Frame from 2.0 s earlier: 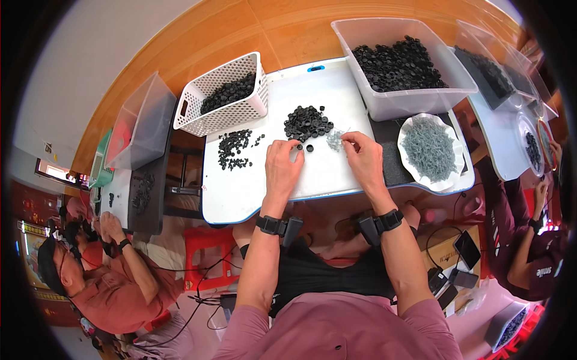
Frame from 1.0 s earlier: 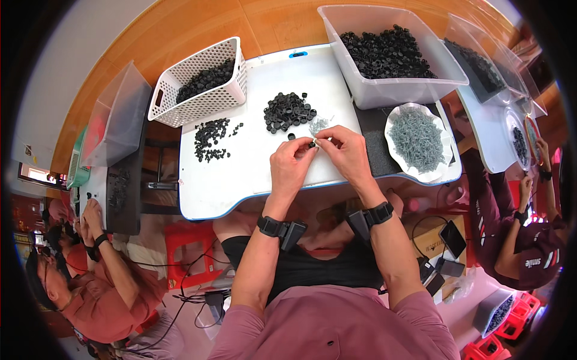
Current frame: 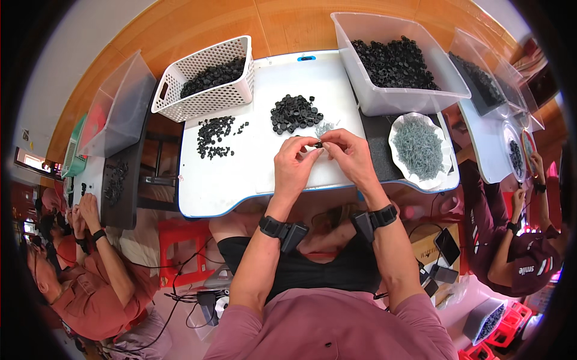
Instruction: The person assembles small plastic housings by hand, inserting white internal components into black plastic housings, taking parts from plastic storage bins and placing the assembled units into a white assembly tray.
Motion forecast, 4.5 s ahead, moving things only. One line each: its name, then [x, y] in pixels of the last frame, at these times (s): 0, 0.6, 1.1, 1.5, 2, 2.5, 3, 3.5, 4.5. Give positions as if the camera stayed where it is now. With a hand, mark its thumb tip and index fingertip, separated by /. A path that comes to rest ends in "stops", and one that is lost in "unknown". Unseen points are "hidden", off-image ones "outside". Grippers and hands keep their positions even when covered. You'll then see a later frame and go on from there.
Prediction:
black plastic housing: hidden hidden [296, 139] [315, 144] [316, 145] [316, 146] [318, 146] [316, 147] hidden
left hand: [318, 151]/[315, 141] [318, 151]/[315, 138] [297, 146]/[291, 134] [318, 150]/[312, 140] [318, 150]/[313, 140] [319, 150]/[313, 138] [320, 151]/[315, 140] stops

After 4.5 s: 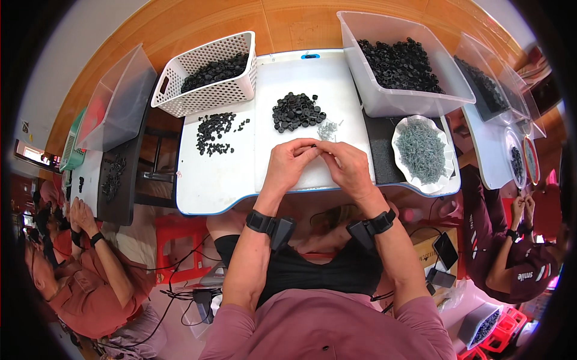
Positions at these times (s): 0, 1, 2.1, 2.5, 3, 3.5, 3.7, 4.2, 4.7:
black plastic housing: hidden hidden hidden [287, 136] [315, 143] [318, 148] [316, 147] [317, 146] [317, 142]
small gray plastic pin: hidden hidden hidden [334, 135] [321, 144] hidden hidden hidden [322, 142]
left hand: [317, 150]/[317, 143] [314, 152]/[313, 141] [274, 134]/[271, 124] [288, 141]/[284, 133] [316, 149]/[311, 139] stops
right hand: [324, 152]/[320, 142] [337, 143]/[338, 138] [341, 134]/[339, 129] [338, 138]/[338, 133] [326, 146]/[325, 140] [326, 148]/[325, 144] [325, 148]/[324, 143] [323, 147]/[324, 143] [327, 144]/[326, 139]

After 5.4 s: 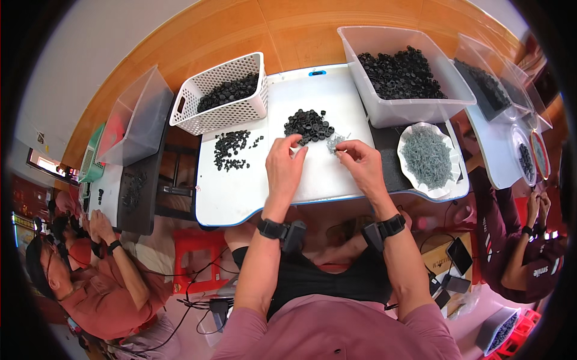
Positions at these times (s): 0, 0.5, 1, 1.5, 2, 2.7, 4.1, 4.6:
left hand: [306, 150]/[300, 138] [318, 157]/[314, 147] [323, 162]/[322, 151] [326, 163]/[323, 153] [326, 163]/[323, 153] [326, 163]/[324, 152] [306, 149]/[301, 140] [317, 154]/[317, 139]

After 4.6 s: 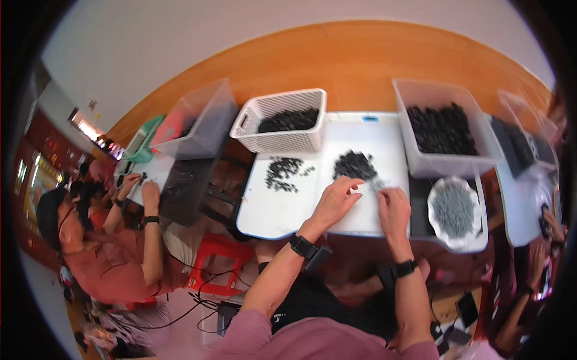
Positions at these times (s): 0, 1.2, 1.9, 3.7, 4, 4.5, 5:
left hand: [357, 192]/[359, 178] [363, 191]/[361, 187] [363, 194]/[361, 190] [359, 203]/[357, 195] [362, 205]/[359, 197] stops
right hand: [381, 194]/[382, 194] [381, 192]/[383, 191] [370, 199]/[372, 195] [366, 202]/[367, 197] [366, 203]/[367, 200] [368, 202]/[369, 198] [369, 200]/[366, 194]

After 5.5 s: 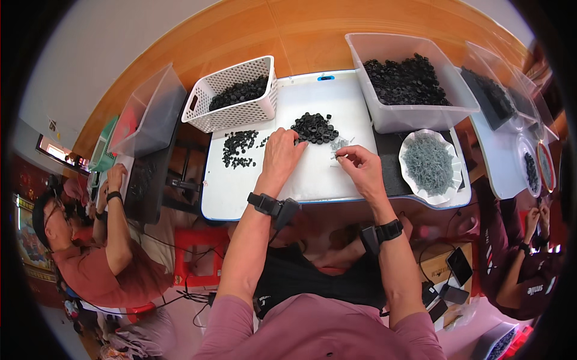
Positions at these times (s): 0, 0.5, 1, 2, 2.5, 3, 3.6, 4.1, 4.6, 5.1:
black plastic housing: hidden [319, 156] [323, 161] [327, 162] [328, 164] [328, 165] [324, 164] [311, 155] [296, 143] hidden
left hand: [303, 146]/[296, 139] [317, 162]/[316, 152] [321, 167]/[320, 157] [326, 169]/[325, 157] [329, 171]/[326, 159] [329, 171]/[326, 163] [327, 169]/[327, 157] [314, 158]/[316, 152] [300, 143]/[296, 137] [288, 138]/[276, 131]
right hand: [340, 159]/[338, 153] [341, 157]/[338, 151] [336, 161]/[335, 155] [335, 164]/[333, 158] [337, 165]/[335, 160] [336, 167]/[334, 161] [333, 170]/[329, 162] [342, 160]/[342, 157] [343, 160]/[343, 157] [343, 154]/[344, 150]

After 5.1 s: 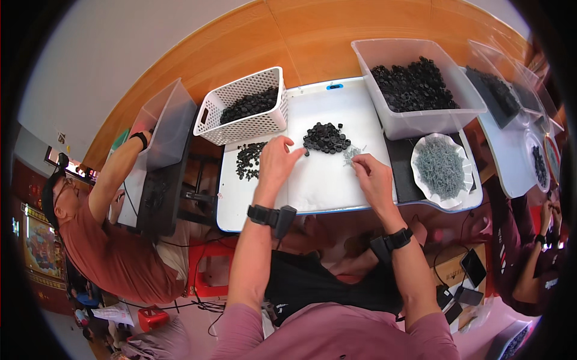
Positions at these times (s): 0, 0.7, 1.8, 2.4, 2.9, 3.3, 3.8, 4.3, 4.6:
black plastic housing: [307, 154] [338, 170] [342, 174] [342, 171] [345, 172] hidden hidden hidden hidden
left hand: [301, 149]/[289, 142] [341, 174]/[335, 166] [345, 176]/[340, 168] [344, 176]/[340, 168] [345, 178]/[341, 169] [324, 147]/[321, 132] [326, 154]/[323, 144] [334, 176]/[331, 166] [342, 174]/[337, 165]
right hand: [356, 164]/[356, 160] [352, 168]/[350, 164] [348, 174]/[348, 168] [351, 171]/[350, 165] [349, 174]/[346, 168] [354, 167]/[353, 162] stops

